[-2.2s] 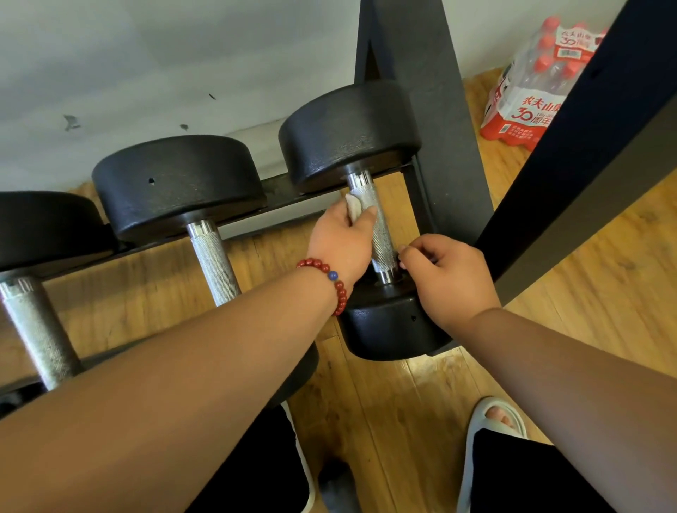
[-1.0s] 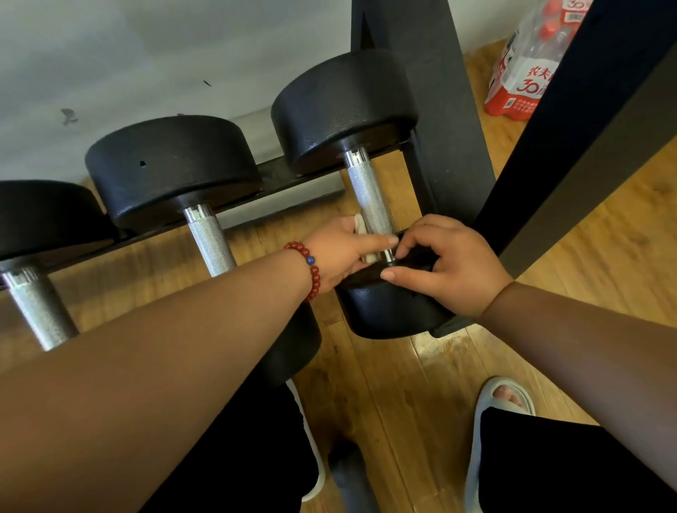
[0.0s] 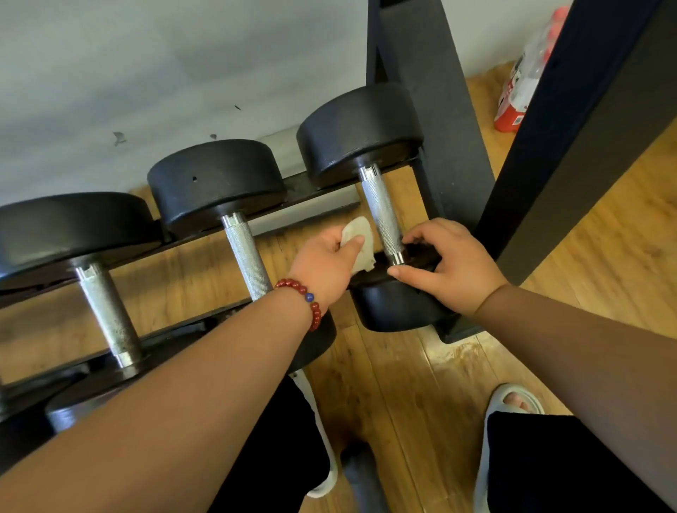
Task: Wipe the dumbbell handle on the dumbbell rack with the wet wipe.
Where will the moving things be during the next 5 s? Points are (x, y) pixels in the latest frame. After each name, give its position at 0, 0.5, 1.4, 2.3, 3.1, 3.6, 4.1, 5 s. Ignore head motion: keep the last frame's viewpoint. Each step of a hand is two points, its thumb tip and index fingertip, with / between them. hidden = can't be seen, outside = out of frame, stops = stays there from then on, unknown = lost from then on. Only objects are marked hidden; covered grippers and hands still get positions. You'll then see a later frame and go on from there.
white wet wipe: (360, 242) (286, 268) (229, 265) (210, 315) (211, 308) (228, 242) (242, 251) (241, 245)
left hand: (359, 233)/(357, 223) (270, 254)/(265, 241) (226, 259)/(234, 252) (186, 311)/(194, 301) (103, 335)/(125, 305) (204, 299)/(215, 285) (207, 301)/(216, 281) (211, 301)/(219, 281)
right hand: (389, 266)/(399, 242) (356, 282)/(371, 247) (239, 307)/(262, 279) (199, 304)/(218, 258) (201, 302)/(221, 268) (240, 250)/(223, 231) (290, 274)/(239, 264) (293, 266)/(237, 266)

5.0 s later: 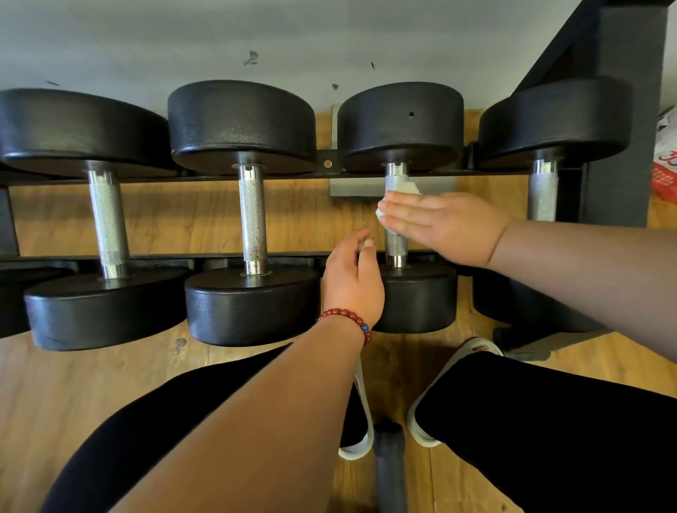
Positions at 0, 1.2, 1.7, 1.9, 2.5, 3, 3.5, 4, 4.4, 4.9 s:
white wet wipe: (398, 197) (395, 183) (396, 186) (395, 205) (394, 191) (397, 232) (394, 235) (423, 245) stops
right hand: (438, 234)/(389, 216) (429, 228)/(384, 206) (440, 219)/(392, 200) (440, 239)/(388, 225) (425, 230)/(384, 205) (435, 262)/(394, 257) (429, 264)/(389, 257) (423, 237)/(420, 220) (413, 240)/(413, 226) (416, 240)/(417, 226)

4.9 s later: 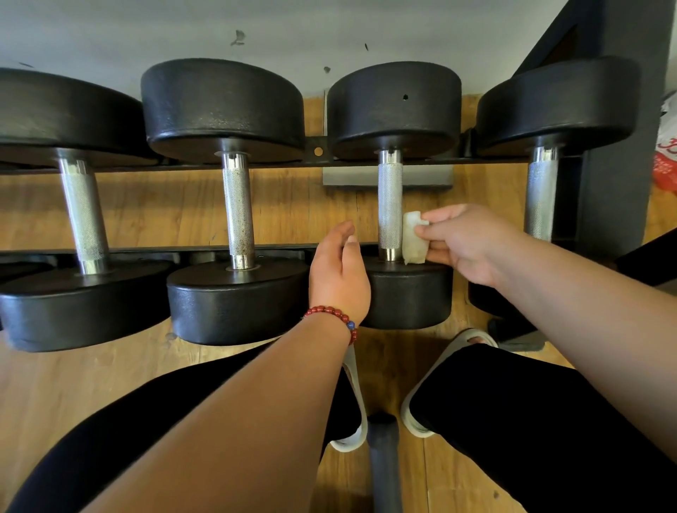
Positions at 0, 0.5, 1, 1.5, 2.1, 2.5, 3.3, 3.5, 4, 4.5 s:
white wet wipe: (415, 237) (413, 217) (414, 235) (413, 204) (413, 207) (412, 177) (400, 207) (368, 200) (370, 183) (372, 183)
left hand: (347, 235)/(350, 218) (350, 234)/(352, 217) (351, 235)/(353, 218) (351, 235)/(353, 217) (351, 235)/(353, 218) (350, 235)/(352, 218) (383, 179)/(371, 173) (363, 187)/(357, 184) (372, 171)/(374, 164) (376, 163)/(379, 162)
right hand: (411, 232)/(412, 218) (409, 212)/(414, 199) (408, 226)/(411, 212) (412, 198)/(416, 184) (410, 198)/(411, 186) (413, 167)/(413, 153) (402, 189)/(403, 174) (405, 194)/(408, 178) (399, 226)/(397, 208) (404, 227)/(400, 211)

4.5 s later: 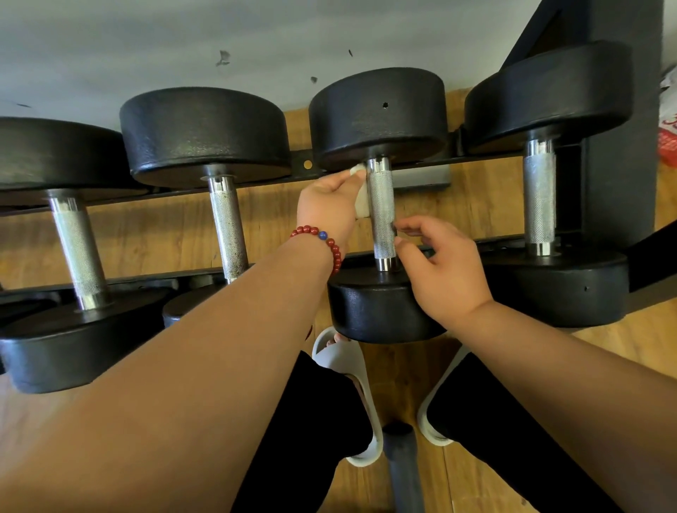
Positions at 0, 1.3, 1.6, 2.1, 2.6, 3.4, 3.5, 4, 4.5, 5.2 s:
white wet wipe: (361, 193) (362, 212) (364, 227) (361, 196) (366, 239) (362, 247) (364, 242) (370, 250) (368, 224) (375, 240)
left hand: (363, 172)/(366, 171) (366, 195)/(365, 193) (369, 210)/(369, 210) (367, 182)/(369, 180) (371, 224)/(370, 224) (360, 235)/(364, 231) (368, 229)/(373, 225) (397, 239)/(396, 230) (386, 221)/(386, 211) (391, 242)/(395, 227)
right hand: (397, 236)/(391, 220) (396, 240)/(391, 223) (383, 254)/(386, 225) (383, 257)/(388, 226) (387, 256)/(389, 227) (388, 254)/(390, 227) (388, 255)/(390, 227) (401, 249)/(413, 236) (399, 268)/(397, 253) (396, 270)/(400, 269)

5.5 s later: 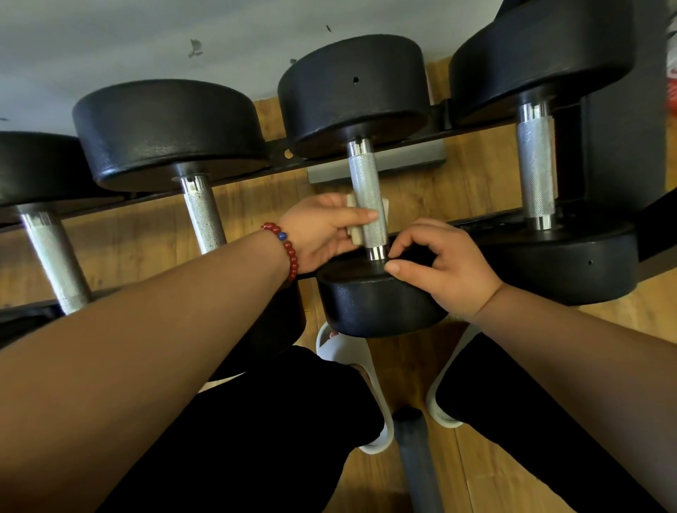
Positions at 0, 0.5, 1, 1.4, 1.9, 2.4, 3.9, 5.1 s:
white wet wipe: (359, 221) (357, 210) (353, 188) (352, 181) (383, 196) (345, 185) (336, 225) (213, 256)
left hand: (378, 220)/(378, 209) (370, 204)/(376, 193) (366, 177)/(371, 171) (368, 158)/(373, 158) (378, 177)/(384, 176) (370, 175)/(373, 170) (334, 216)/(341, 203) (147, 272)/(167, 252)
right hand: (385, 259)/(389, 257) (388, 259)/(390, 256) (388, 259)/(390, 256) (387, 259)/(389, 257) (387, 261)/(390, 256) (388, 261)/(391, 256) (348, 222)/(351, 171) (259, 271)/(208, 259)

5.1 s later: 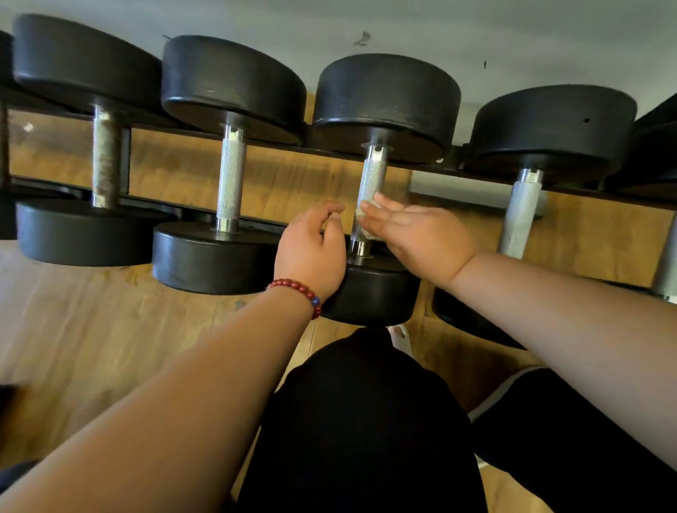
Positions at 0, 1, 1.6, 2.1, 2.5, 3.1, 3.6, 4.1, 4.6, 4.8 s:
white wet wipe: (366, 220) (370, 207) (367, 213) (364, 228) (364, 218) (363, 172) (355, 190) (349, 202) (350, 222) (353, 244)
left hand: (329, 211)/(343, 202) (324, 213)/(336, 199) (321, 213)/(334, 198) (323, 214)/(334, 200) (319, 212)/(322, 199) (324, 235)/(307, 211) stops
right hand: (397, 248)/(362, 221) (395, 236)/(360, 223) (386, 238)/(350, 228) (396, 234)/(358, 226) (390, 240)/(355, 230) (401, 195)/(365, 169) (396, 209)/(357, 182) (377, 222)/(346, 212) (384, 223)/(351, 230) (387, 233)/(352, 239)

